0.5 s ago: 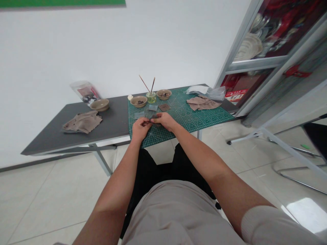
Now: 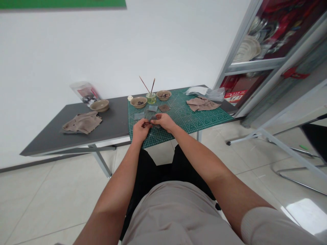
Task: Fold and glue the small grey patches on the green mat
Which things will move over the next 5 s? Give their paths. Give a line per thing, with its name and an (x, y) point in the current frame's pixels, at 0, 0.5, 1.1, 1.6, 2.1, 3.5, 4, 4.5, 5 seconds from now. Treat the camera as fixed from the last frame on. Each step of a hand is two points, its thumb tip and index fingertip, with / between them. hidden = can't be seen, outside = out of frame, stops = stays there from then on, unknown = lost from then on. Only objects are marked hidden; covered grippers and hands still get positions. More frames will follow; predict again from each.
left hand: (150, 125)/(149, 125) (150, 126)/(149, 127) (150, 125)/(150, 126) (151, 124)/(149, 123) (151, 125)/(149, 127) (148, 120)/(146, 117) (150, 122)/(148, 120) stops

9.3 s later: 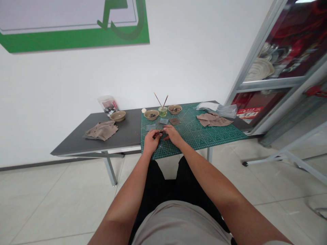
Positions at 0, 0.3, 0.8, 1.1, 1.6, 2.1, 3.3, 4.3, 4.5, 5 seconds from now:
right hand: (163, 128)/(161, 132) (161, 134)/(160, 133) (160, 134)/(162, 131) (162, 133)/(162, 131) (163, 131)/(164, 131) (161, 134)/(162, 131) stops

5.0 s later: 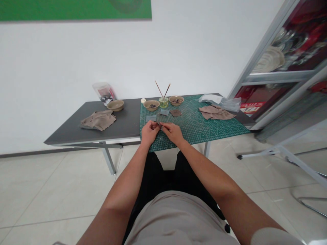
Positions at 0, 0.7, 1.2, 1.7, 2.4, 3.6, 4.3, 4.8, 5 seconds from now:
worn grey patch with pale back: (161, 125) (173, 118) (194, 107) hidden hidden (189, 112) stops
brown square patch: (176, 113) (176, 113) (176, 113) (176, 113) (175, 112) (172, 118) (165, 119) stops
right hand: (163, 127)/(158, 124) (176, 118)/(174, 116) (195, 108)/(196, 103) (187, 112)/(185, 113) (180, 113)/(177, 108) (172, 120)/(172, 117) (162, 121)/(164, 122) stops

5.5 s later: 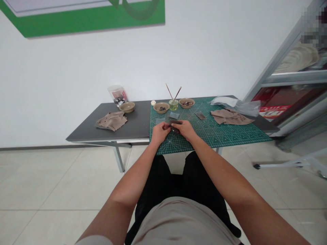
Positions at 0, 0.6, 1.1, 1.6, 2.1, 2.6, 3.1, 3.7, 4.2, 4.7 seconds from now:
left hand: (170, 128)/(170, 127) (169, 128)/(169, 127) (170, 128)/(169, 126) (168, 124)/(169, 122) (170, 127)/(171, 126) (170, 128)/(170, 129) (172, 129)/(170, 130) (171, 128)/(169, 129) (168, 125)/(165, 123) (169, 129)/(170, 127)
right hand: (171, 124)/(172, 126) (171, 124)/(171, 125) (172, 124)/(172, 125) (175, 123)/(177, 124) (174, 124)/(175, 124) (172, 126)/(172, 127) (172, 125)/(173, 126) (172, 125)/(173, 126) (176, 121)/(177, 121) (171, 125)/(173, 125)

